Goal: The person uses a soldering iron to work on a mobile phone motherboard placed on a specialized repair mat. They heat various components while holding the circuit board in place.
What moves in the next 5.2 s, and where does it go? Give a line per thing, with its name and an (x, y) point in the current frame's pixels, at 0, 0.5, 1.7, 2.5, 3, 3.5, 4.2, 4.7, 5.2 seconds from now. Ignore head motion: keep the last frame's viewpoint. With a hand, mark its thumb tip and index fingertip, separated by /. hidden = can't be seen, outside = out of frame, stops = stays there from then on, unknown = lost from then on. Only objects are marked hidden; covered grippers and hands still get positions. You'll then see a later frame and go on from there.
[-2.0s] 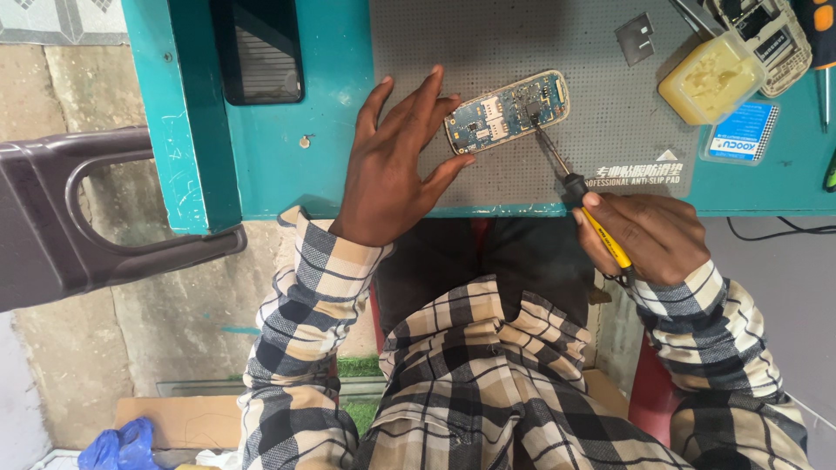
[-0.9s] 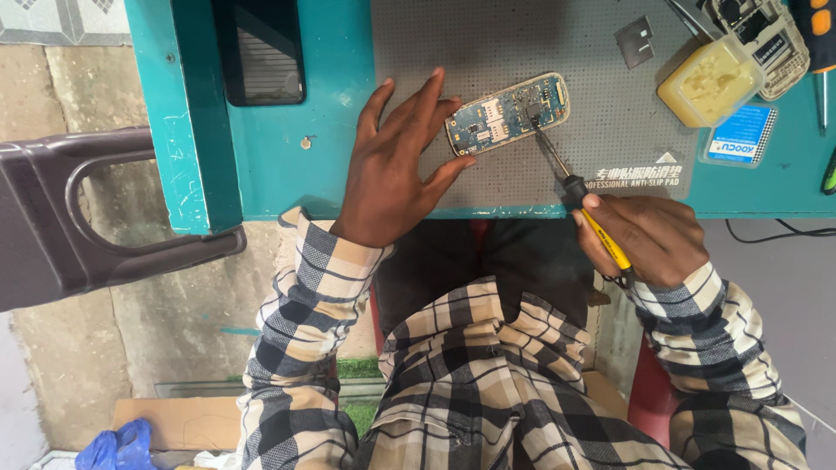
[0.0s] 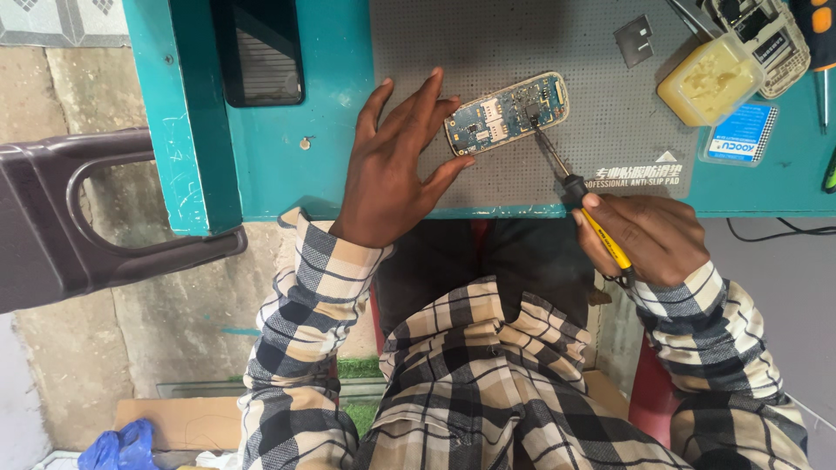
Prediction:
left hand: (472, 165)/(432, 72) (472, 165)/(432, 71) (473, 167)/(434, 72) (472, 166)/(433, 72) (471, 166)/(432, 71) (472, 166)/(435, 73) (477, 436)/(486, 404) outside outside

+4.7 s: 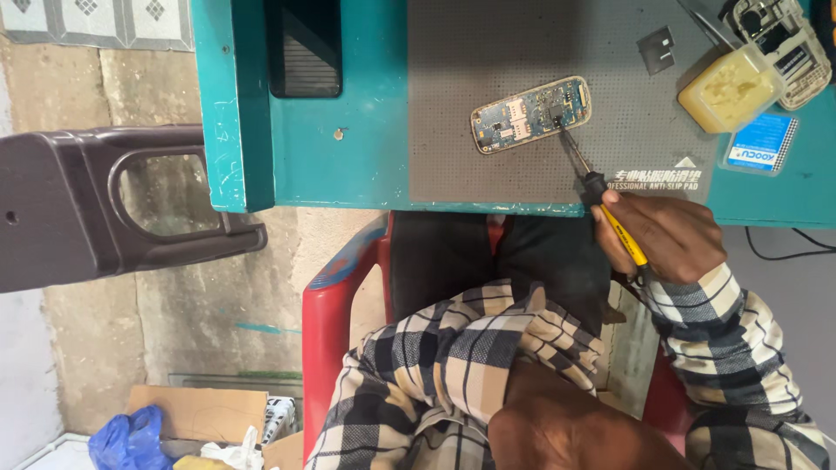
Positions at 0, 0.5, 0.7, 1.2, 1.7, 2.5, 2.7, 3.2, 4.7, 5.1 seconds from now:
left hand: outside outside/(644, 469) outside/(629, 452) (609, 420)/(594, 391) (507, 275)/(474, 280) (496, 281)/(464, 283) (495, 282)/(467, 284) stops

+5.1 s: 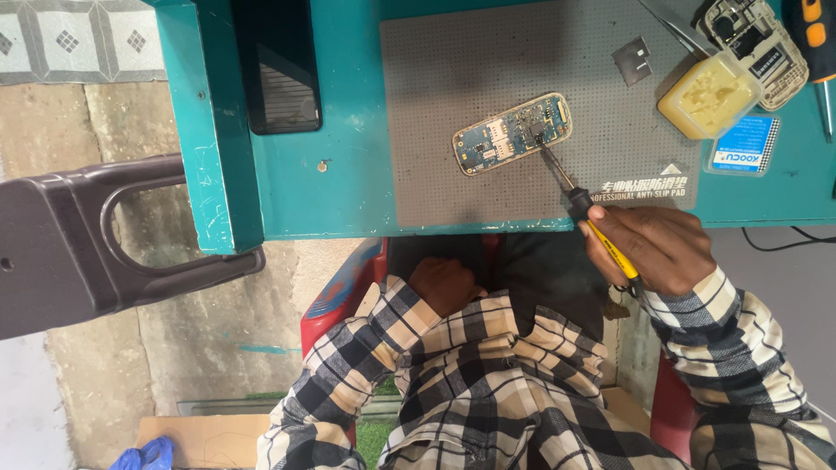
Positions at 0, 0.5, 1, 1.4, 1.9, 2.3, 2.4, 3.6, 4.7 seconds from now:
left hand: (485, 295)/(460, 297) (482, 297)/(461, 295) (482, 297)/(460, 297) (480, 297)/(464, 297) (481, 297)/(460, 295) (481, 297)/(459, 295) (481, 297)/(460, 294) (484, 188)/(452, 108) (480, 171)/(465, 102)

